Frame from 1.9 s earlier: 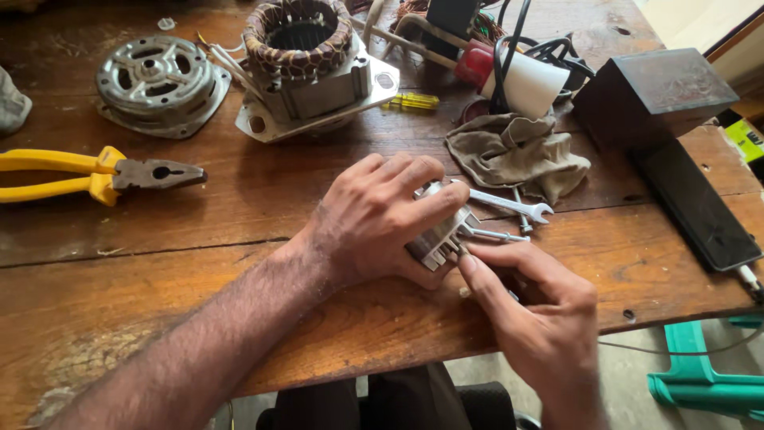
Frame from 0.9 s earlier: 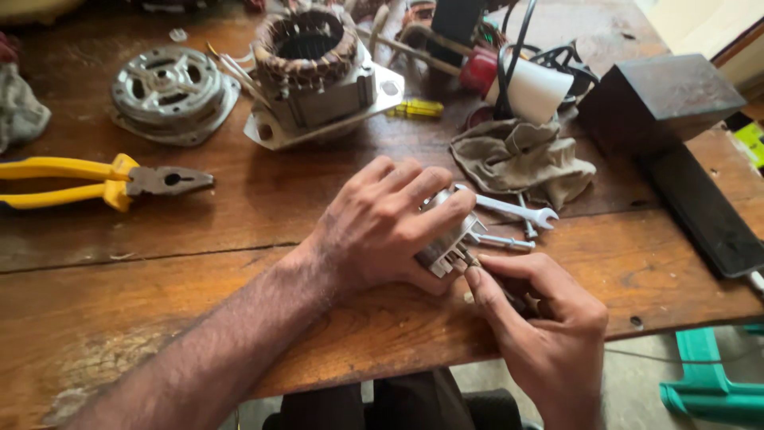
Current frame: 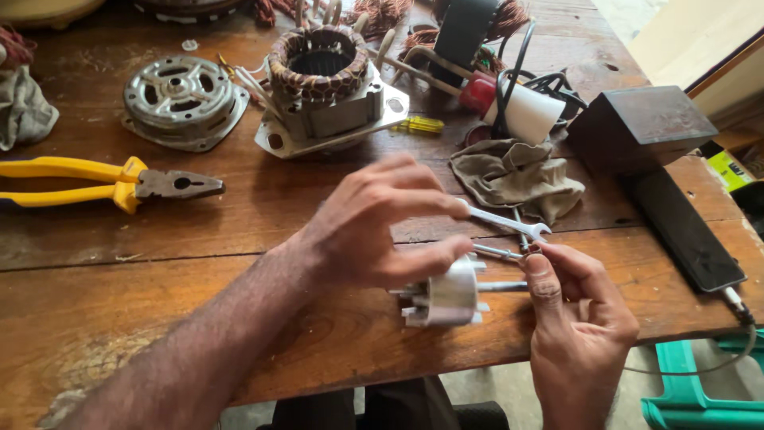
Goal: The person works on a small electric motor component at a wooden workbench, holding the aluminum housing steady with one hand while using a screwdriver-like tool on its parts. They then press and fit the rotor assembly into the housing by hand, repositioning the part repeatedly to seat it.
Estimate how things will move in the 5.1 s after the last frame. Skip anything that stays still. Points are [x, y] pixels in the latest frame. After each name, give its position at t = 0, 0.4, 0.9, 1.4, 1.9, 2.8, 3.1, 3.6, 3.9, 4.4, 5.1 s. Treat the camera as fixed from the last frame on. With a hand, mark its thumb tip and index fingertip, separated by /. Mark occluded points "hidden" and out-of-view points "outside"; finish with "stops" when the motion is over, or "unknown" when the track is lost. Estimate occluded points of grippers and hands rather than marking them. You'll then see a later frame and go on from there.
silver motor rotor with shaft: [451, 293] [449, 282] [451, 257] [452, 260] [452, 261] [452, 259] [454, 258] [451, 267] stops
small piece of sandpaper: [535, 250] [508, 253] [541, 275] [516, 286] [517, 285] [517, 289] [540, 274] [555, 251] [565, 247] [548, 256] [547, 270]
left hand: [462, 257]/[457, 218] [453, 230]/[444, 219] [455, 280]/[454, 219] [463, 279]/[432, 242] [461, 275]/[429, 239] [462, 272]/[424, 242] [462, 276]/[431, 243] [463, 316]/[416, 253] [468, 312]/[414, 254] [467, 309]/[415, 254] [464, 319]/[420, 255]
right hand: [532, 263]/[539, 244] [506, 266]/[513, 248] [558, 263]/[551, 248] [488, 282]/[488, 272] [502, 284]/[498, 269] [496, 281]/[496, 268] [525, 270]/[523, 251] [552, 263]/[568, 225] [578, 258]/[568, 237] [559, 262]/[561, 245] [546, 267]/[550, 253]

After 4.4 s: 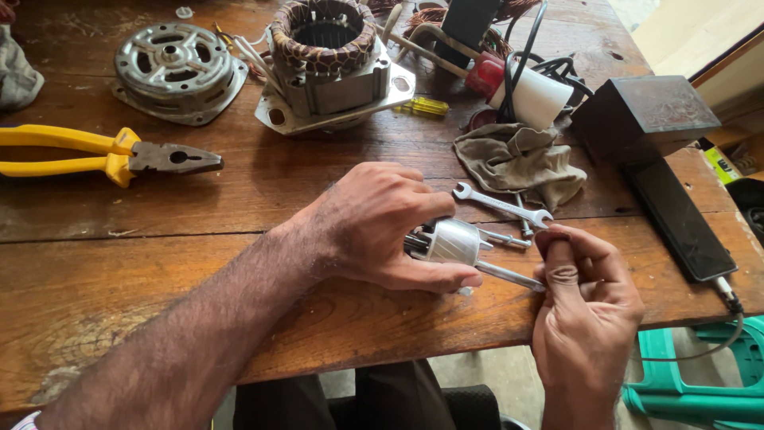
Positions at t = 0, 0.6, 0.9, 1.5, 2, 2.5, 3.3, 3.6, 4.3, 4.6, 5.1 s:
silver motor rotor with shaft: [454, 246] [453, 251] [455, 252] [456, 243] [460, 238] [459, 239] [453, 237] [454, 242] [447, 242] [434, 247] [448, 246]
small piece of sandpaper: [547, 241] [547, 254] [503, 237] [469, 253] [484, 232] [466, 234] hidden hidden hidden hidden hidden
left hand: [468, 292]/[416, 236] [464, 301]/[421, 237] [466, 300]/[463, 222] [458, 290]/[465, 217] [475, 287]/[477, 213] [474, 291]/[478, 213] [466, 288]/[482, 210] [470, 285]/[476, 209] [463, 287]/[472, 205] [454, 300]/[474, 216] [467, 291]/[474, 214]
right hand: [558, 247]/[561, 231] [546, 252]/[550, 239] [500, 251]/[520, 223] [483, 263]/[480, 242] [493, 236]/[487, 213] [503, 257]/[475, 239] [455, 286]/[456, 257] [496, 238]/[489, 217] [496, 230]/[488, 215] [475, 271]/[466, 251] [499, 238]/[485, 222]

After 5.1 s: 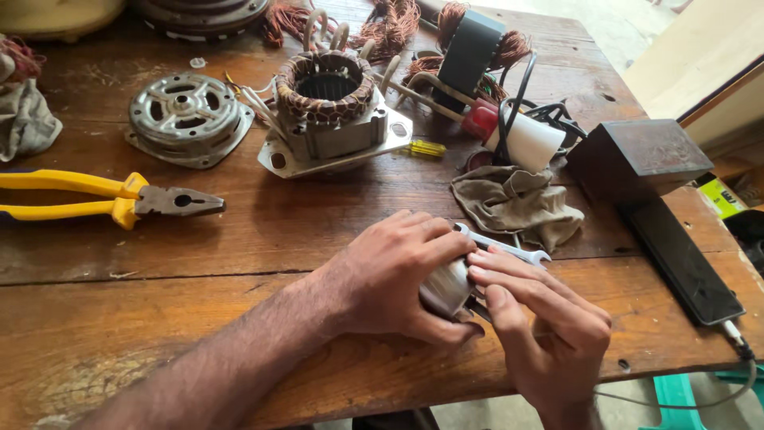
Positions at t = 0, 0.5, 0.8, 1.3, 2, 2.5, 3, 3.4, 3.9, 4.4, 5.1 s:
left hand: [466, 335]/[472, 255] [464, 331]/[470, 257] [465, 331]/[469, 256] [458, 329]/[468, 256] [455, 339]/[470, 259] [455, 331]/[468, 254] [463, 333]/[463, 254] [458, 337]/[464, 258] [463, 330]/[450, 258] stops
right hand: [497, 281]/[483, 265] [488, 300]/[478, 270] [488, 300]/[477, 273] [483, 299]/[476, 269] [464, 315]/[460, 299] [469, 304]/[466, 289] [471, 309]/[473, 300] [467, 328]/[463, 302] [468, 329]/[471, 293] [515, 294]/[498, 261] [486, 293]/[514, 254]

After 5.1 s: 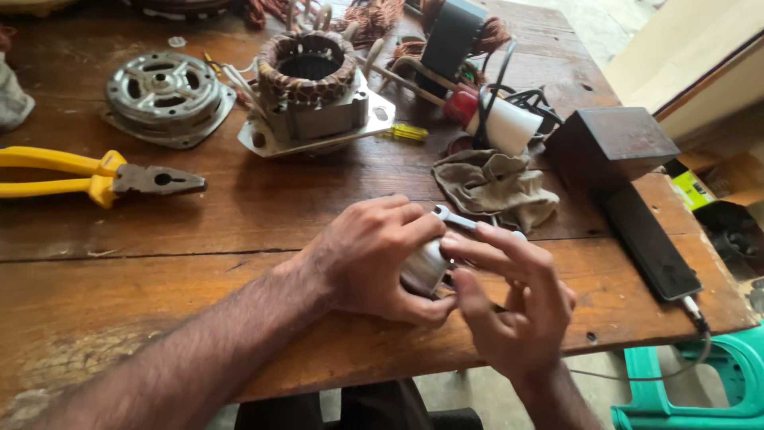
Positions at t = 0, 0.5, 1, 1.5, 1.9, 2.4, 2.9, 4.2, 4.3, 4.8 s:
left hand: [443, 300]/[430, 241] [434, 308]/[432, 245] [433, 305]/[426, 242] [440, 301]/[432, 238] [440, 310]/[435, 241] [443, 302]/[432, 239] [441, 300]/[428, 239] [436, 309]/[430, 238] [439, 300]/[421, 241] [428, 308]/[428, 239]
right hand: [464, 272]/[491, 234] [455, 275]/[448, 259] [455, 269]/[452, 250] [456, 260]/[450, 249] [452, 291]/[446, 284] [468, 260]/[460, 255] [462, 260]/[458, 249] [453, 290]/[449, 267] [464, 276]/[455, 244] [461, 284]/[453, 268]

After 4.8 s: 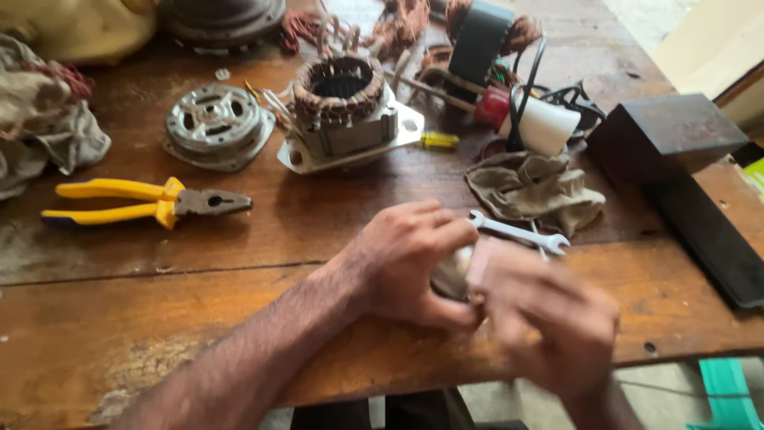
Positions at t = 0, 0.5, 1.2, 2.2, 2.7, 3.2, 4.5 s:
silver motor rotor with shaft: [452, 272] [448, 271] [452, 270] [465, 296] [471, 313] [467, 291] [466, 270]
small piece of sandpaper: hidden [458, 262] [462, 258] [533, 237] [541, 237] [528, 239] [502, 249]
left hand: [469, 317]/[466, 246] [472, 316]/[472, 246] [471, 313]/[470, 245] [478, 339]/[480, 258] [474, 354]/[494, 275] [492, 334]/[477, 252] [493, 315]/[464, 240]
right hand: [502, 292]/[493, 276] [480, 309]/[468, 288] [488, 279]/[476, 263] [539, 252]/[546, 221] [542, 249]/[553, 218] [544, 241]/[547, 222] [504, 261]/[515, 245]

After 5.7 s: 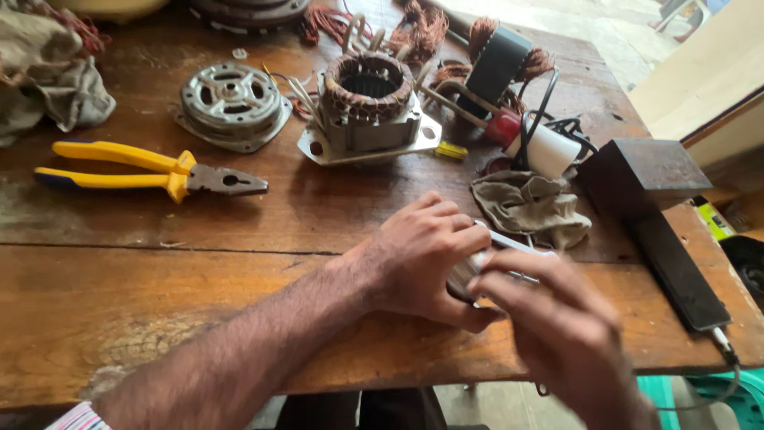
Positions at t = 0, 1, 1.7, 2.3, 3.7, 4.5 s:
silver motor rotor with shaft: [467, 275] [466, 269] [466, 258] [465, 257] [463, 260] [457, 264]
left hand: [489, 329]/[479, 253] [470, 317]/[472, 231] [470, 297]/[485, 221] [472, 292]/[482, 225] [472, 303]/[475, 241] [472, 322]/[476, 243]
right hand: [510, 291]/[484, 275] [493, 276]/[495, 264] [505, 274]/[502, 256] [496, 267]/[492, 247] [484, 277]/[481, 254] [474, 297]/[475, 277]

